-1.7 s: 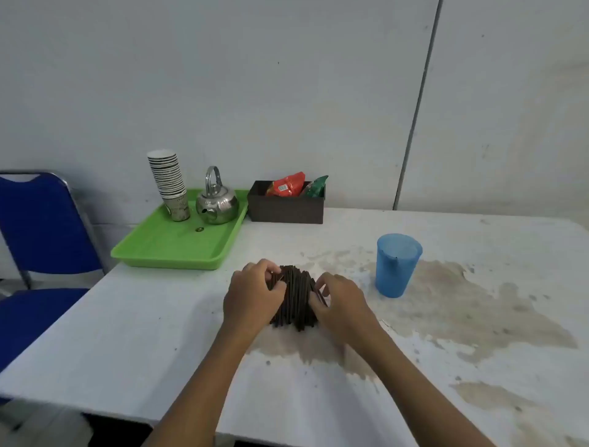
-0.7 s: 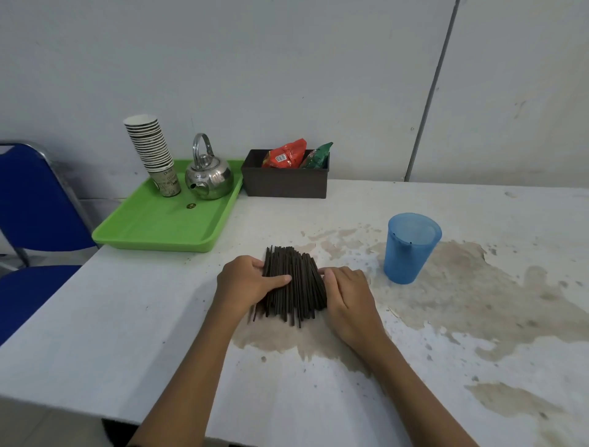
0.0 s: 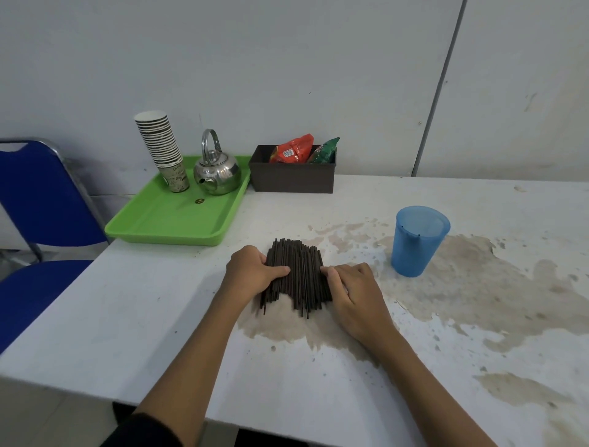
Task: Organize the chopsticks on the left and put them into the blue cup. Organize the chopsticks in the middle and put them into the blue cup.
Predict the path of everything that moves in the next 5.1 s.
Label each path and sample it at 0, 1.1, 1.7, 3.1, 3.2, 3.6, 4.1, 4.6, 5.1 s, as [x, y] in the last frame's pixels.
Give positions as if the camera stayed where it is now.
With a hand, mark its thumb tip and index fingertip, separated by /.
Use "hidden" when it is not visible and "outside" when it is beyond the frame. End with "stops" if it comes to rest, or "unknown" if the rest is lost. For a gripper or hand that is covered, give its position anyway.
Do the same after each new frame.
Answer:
bundle of dark chopsticks: [274, 272] [237, 251] [245, 246] [400, 192] [402, 194] [410, 209] [419, 225] stops
left hand: [289, 271]/[262, 277] [241, 244]/[249, 243] [253, 250]/[260, 254] [408, 185]/[419, 187] [408, 188]/[422, 190] [423, 208]/[427, 200] [402, 191]/[388, 186] [324, 239]/[329, 224] [313, 259]/[285, 270]
right hand: [334, 269]/[323, 283] [336, 271]/[324, 287] [336, 270]/[324, 287] [412, 271]/[435, 255] [411, 270]/[435, 255] [413, 274]/[434, 258] [411, 282]/[425, 289] [350, 287]/[352, 286] [337, 289]/[328, 276]

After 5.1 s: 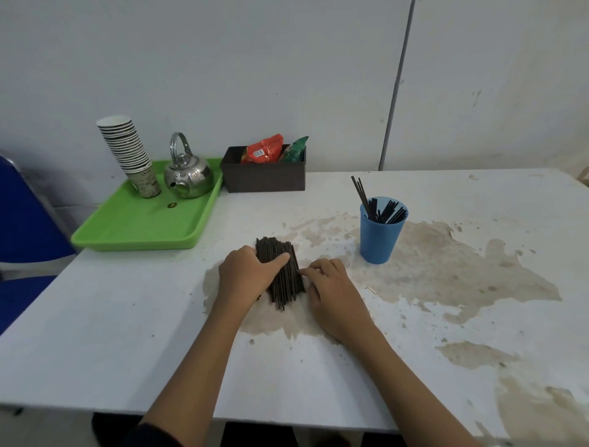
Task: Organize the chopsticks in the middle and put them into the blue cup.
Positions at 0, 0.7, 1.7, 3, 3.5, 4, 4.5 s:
bundle of dark chopsticks: hidden [260, 272] [236, 253] [314, 188] [361, 166] [354, 174] [364, 177]
left hand: [287, 252]/[260, 266] [272, 264]/[245, 273] [240, 240]/[248, 238] [310, 173]/[320, 172] [362, 160]/[376, 157] [353, 164]/[369, 164] [365, 170]/[377, 169]
right hand: [311, 280]/[302, 269] [312, 283]/[301, 270] [312, 282]/[302, 270] [367, 274]/[392, 304] [374, 279]/[406, 302] stops

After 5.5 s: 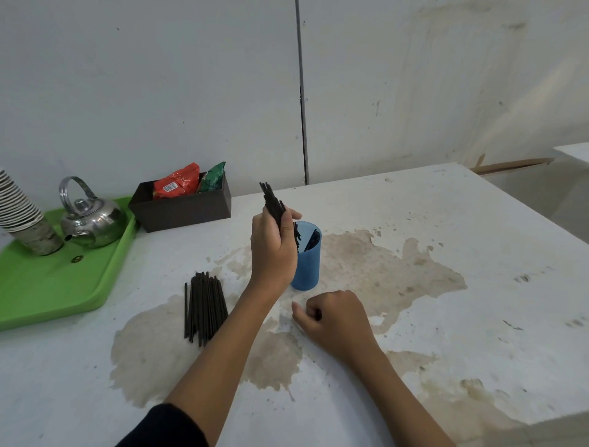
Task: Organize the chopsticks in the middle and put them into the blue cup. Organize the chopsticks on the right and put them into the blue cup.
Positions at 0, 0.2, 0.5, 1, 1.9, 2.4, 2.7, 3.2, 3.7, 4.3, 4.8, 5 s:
bundle of dark chopsticks: [281, 218] [288, 220] [295, 236] [296, 239] hidden hidden hidden hidden hidden hidden hidden hidden
bundle of dark chopsticks: hidden hidden hidden hidden hidden hidden hidden [198, 307] [202, 309] [176, 306] [163, 286] [168, 289]
left hand: [285, 210]/[295, 213] [294, 217]/[294, 214] [290, 219]/[290, 210] [280, 220]/[261, 189] [250, 240]/[253, 223] [213, 289]/[178, 306] [231, 298]/[196, 303] [217, 302]/[187, 311] [218, 304]/[206, 308] [183, 292]/[187, 303] [176, 273]/[178, 271] [180, 276]/[182, 272]
right hand: [297, 305]/[328, 323] [298, 305]/[329, 323] [298, 303]/[329, 322] [299, 305]/[330, 323] [291, 315]/[316, 330] [247, 308]/[240, 305] [255, 306]/[242, 302] stops

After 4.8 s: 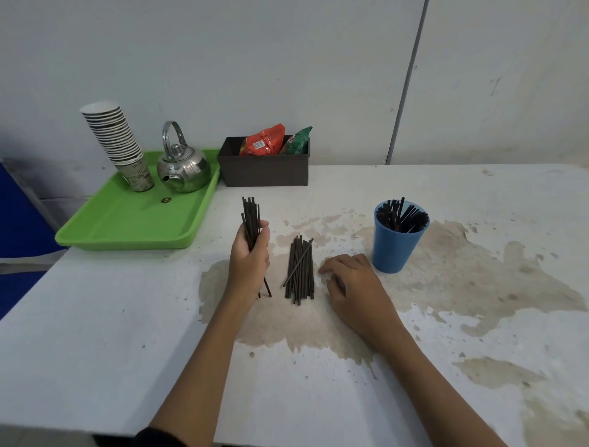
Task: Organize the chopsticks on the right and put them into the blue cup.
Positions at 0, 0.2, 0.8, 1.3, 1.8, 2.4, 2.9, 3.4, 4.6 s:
bundle of dark chopsticks: [254, 240] [258, 243] [238, 232] [246, 239] [252, 243] [267, 228] [333, 187] [369, 185] [392, 204]
left hand: [267, 229]/[270, 228] [271, 233]/[272, 230] [253, 213]/[260, 208] [264, 221]/[258, 251] [273, 233]/[262, 258] [285, 211]/[279, 239] [350, 157]/[372, 175] [388, 150]/[424, 155] [436, 184]/[408, 174]
right hand: [334, 277]/[322, 274] [335, 277]/[322, 273] [334, 278]/[322, 273] [332, 277]/[321, 273] [333, 276]/[321, 273] [351, 297]/[350, 301] [395, 274]/[430, 285] [394, 264]/[412, 247] [395, 265]/[413, 248]

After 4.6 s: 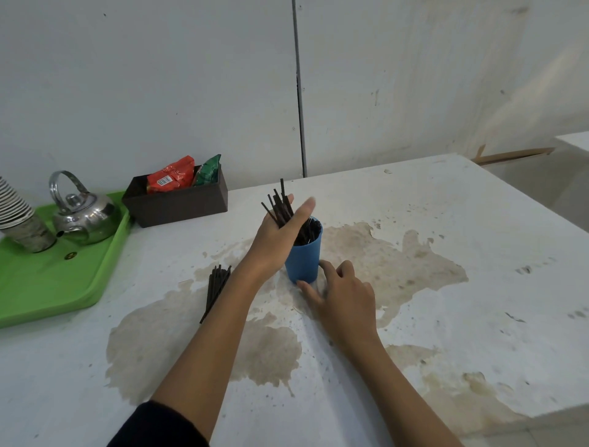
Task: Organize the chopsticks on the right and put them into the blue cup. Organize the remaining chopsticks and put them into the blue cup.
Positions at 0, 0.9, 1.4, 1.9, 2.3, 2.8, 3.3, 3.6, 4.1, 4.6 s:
bundle of dark chopsticks: [216, 288] [216, 288] [216, 288] [216, 288] [218, 306] [224, 306] [227, 294] [223, 282] [228, 248] [228, 244]
left hand: [311, 198]/[298, 190] [245, 182]/[249, 161] [264, 199]/[271, 186] [218, 270]/[211, 265] [252, 299]/[211, 307] [235, 296]/[214, 303] [225, 299]/[222, 301] [230, 274]/[231, 288] [234, 241]/[247, 231] [236, 237]/[244, 228]
right hand: [304, 277]/[322, 256] [300, 281]/[322, 263] [306, 290]/[319, 293] [299, 306]/[311, 312] [299, 306]/[310, 313] [299, 306]/[311, 312] [311, 280]/[323, 284] [308, 224]/[310, 207] [288, 238]/[277, 218] [282, 242]/[270, 227]

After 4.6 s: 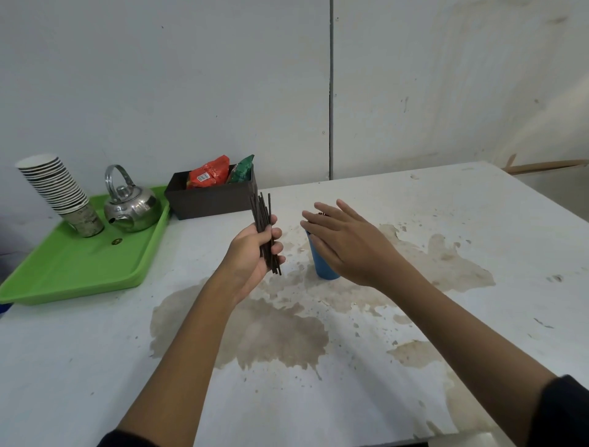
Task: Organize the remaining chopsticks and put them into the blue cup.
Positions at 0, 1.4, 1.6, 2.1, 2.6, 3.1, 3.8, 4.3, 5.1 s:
bundle of dark chopsticks: [267, 234] [304, 189] [307, 192] [313, 206] [314, 209] [315, 217] [318, 222] hidden hidden
left hand: [272, 229]/[280, 221] [309, 168]/[320, 172] [314, 172]/[326, 179] [325, 195]/[342, 199] [329, 198]/[330, 200] [302, 182]/[318, 183] [297, 191]/[299, 172] [293, 213]/[288, 196] [287, 264]/[274, 248]
right hand: [315, 235]/[303, 222] [315, 263]/[336, 236] [316, 263]/[336, 236] [316, 264]/[336, 236] [335, 163]/[323, 150] [336, 191]/[330, 187] [330, 198]/[304, 180] [322, 216]/[317, 193] [305, 238]/[299, 221]

